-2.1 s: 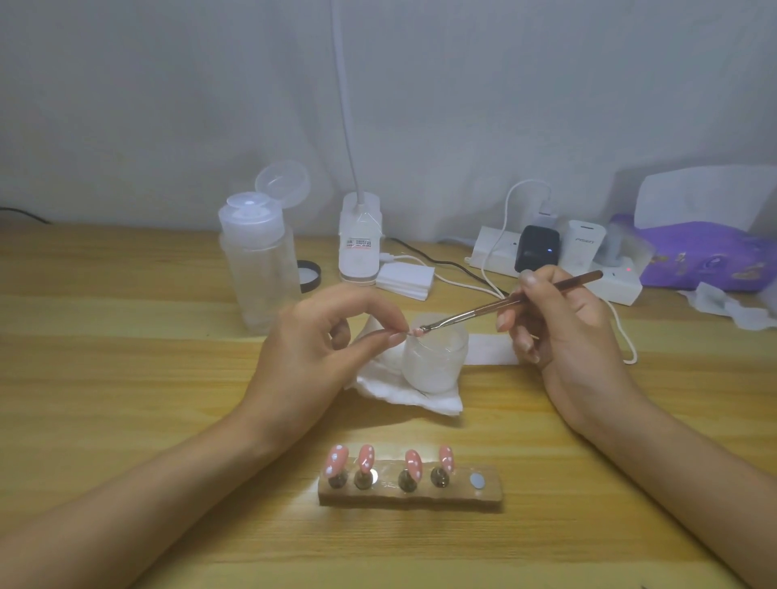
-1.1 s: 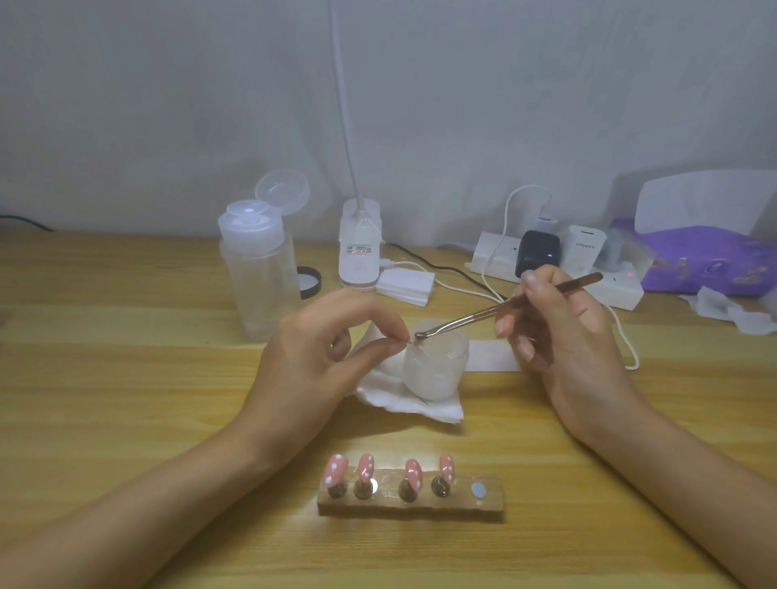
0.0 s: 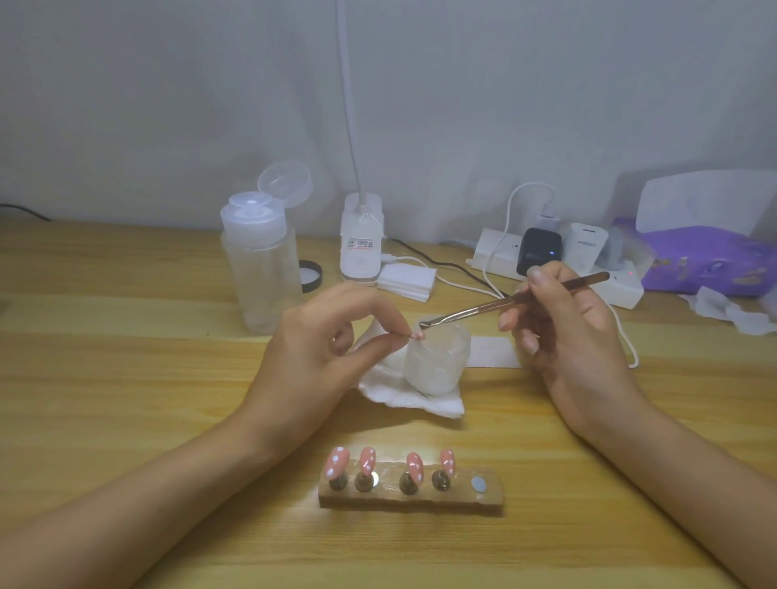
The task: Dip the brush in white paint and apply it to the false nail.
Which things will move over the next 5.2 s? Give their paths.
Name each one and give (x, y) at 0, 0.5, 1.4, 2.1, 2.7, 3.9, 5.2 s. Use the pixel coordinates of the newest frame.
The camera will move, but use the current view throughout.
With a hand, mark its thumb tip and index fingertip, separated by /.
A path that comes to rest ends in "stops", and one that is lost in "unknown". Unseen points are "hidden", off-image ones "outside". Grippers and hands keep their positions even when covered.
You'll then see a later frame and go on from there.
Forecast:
brown-handled nail brush: (515, 300) (517, 300) (526, 303) (579, 305) (566, 281) (523, 304) (530, 303)
right hand: (528, 265)/(530, 294) (530, 267)/(531, 294) (537, 270)/(540, 295) (580, 283)/(573, 285) (585, 258)/(581, 281) (544, 265)/(544, 300) (548, 266)/(548, 301)

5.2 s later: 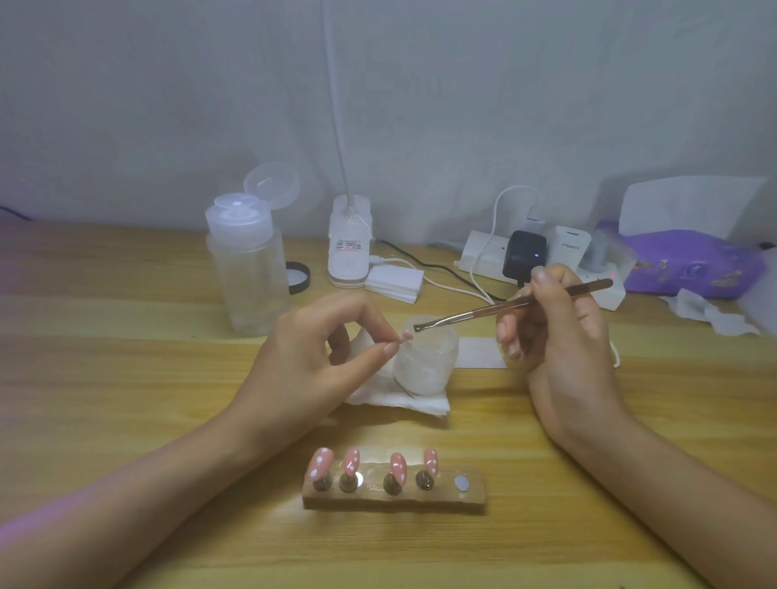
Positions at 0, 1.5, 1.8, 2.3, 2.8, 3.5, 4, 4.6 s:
brown-handled nail brush: (514, 305) (510, 307) (509, 305) (510, 305) (505, 308) (505, 307) (512, 309) (474, 257)
pink false nail on a metal peg: (406, 336) (407, 339) (406, 338) (407, 338) (406, 341) (405, 340) (407, 338) (391, 320)
left hand: (395, 345)/(385, 352) (394, 347)/(391, 351) (392, 346)/(391, 350) (391, 343)/(390, 347) (391, 345)/(390, 347) (391, 346)/(390, 350) (391, 348)/(388, 354) (381, 326)/(353, 312)
right hand: (531, 268)/(531, 302) (527, 272)/(527, 303) (527, 270)/(527, 301) (527, 269)/(527, 300) (522, 274)/(522, 303) (526, 269)/(524, 301) (529, 270)/(529, 303) (429, 313)/(432, 285)

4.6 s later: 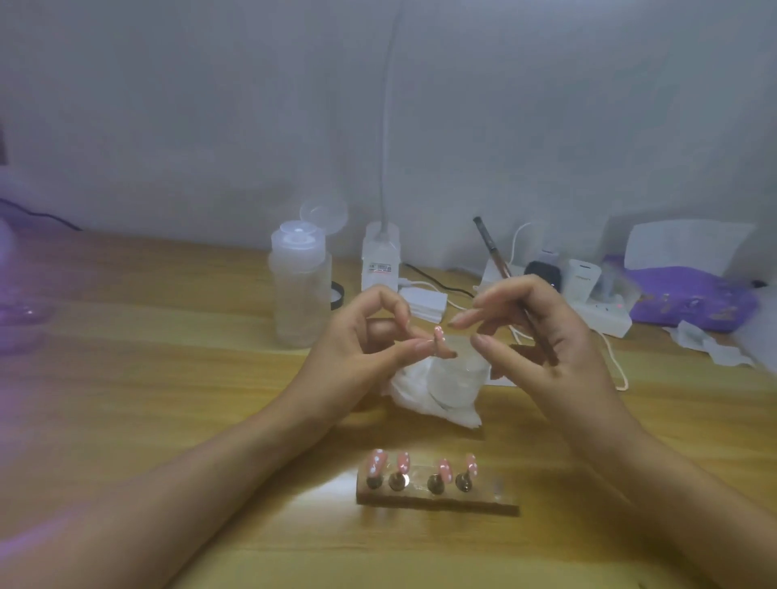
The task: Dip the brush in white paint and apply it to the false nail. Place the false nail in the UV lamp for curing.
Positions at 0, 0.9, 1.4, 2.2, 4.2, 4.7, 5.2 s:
brown-handled nail brush: (515, 289) (541, 407) (627, 383) (627, 408) (525, 411) stops
pink false nail on a metal peg: (439, 340) (497, 456) outside stops
left hand: (433, 344)/(407, 331) (361, 276)/(389, 326) (451, 385)/(432, 290) (465, 409)/(455, 310) outside/(747, 419) outside/(764, 416) outside/(752, 418)
right hand: (471, 335)/(478, 311) (490, 480)/(526, 452) (661, 348)/(576, 334) (625, 401)/(588, 402) outside unknown

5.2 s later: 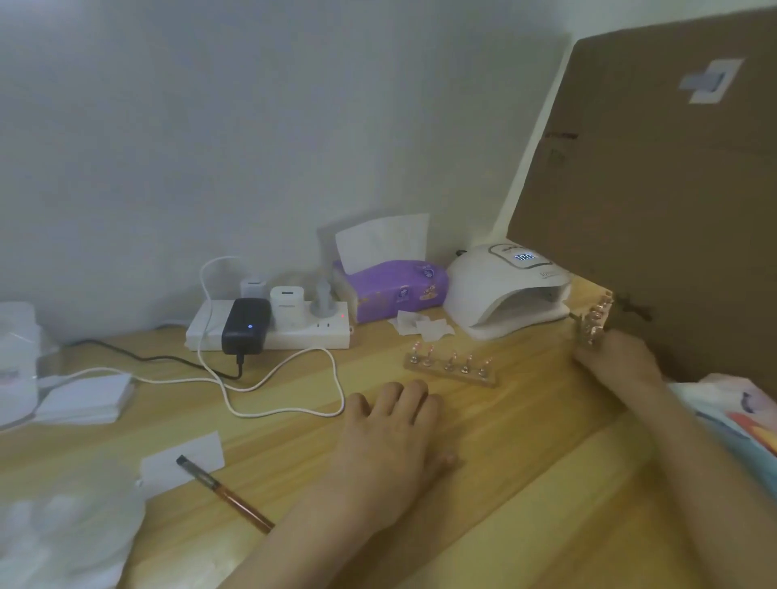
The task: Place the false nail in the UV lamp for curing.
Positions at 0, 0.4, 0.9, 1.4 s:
pink false nail on a metal peg: (484, 368) (484, 368) (484, 368) (559, 345)
wooden holder with pink dotted nails: (450, 370) (450, 370) (450, 370) (534, 350)
right hand: (581, 344)/(589, 359) (559, 329)/(569, 337) (515, 368)/(499, 353) (566, 368)/(557, 352)

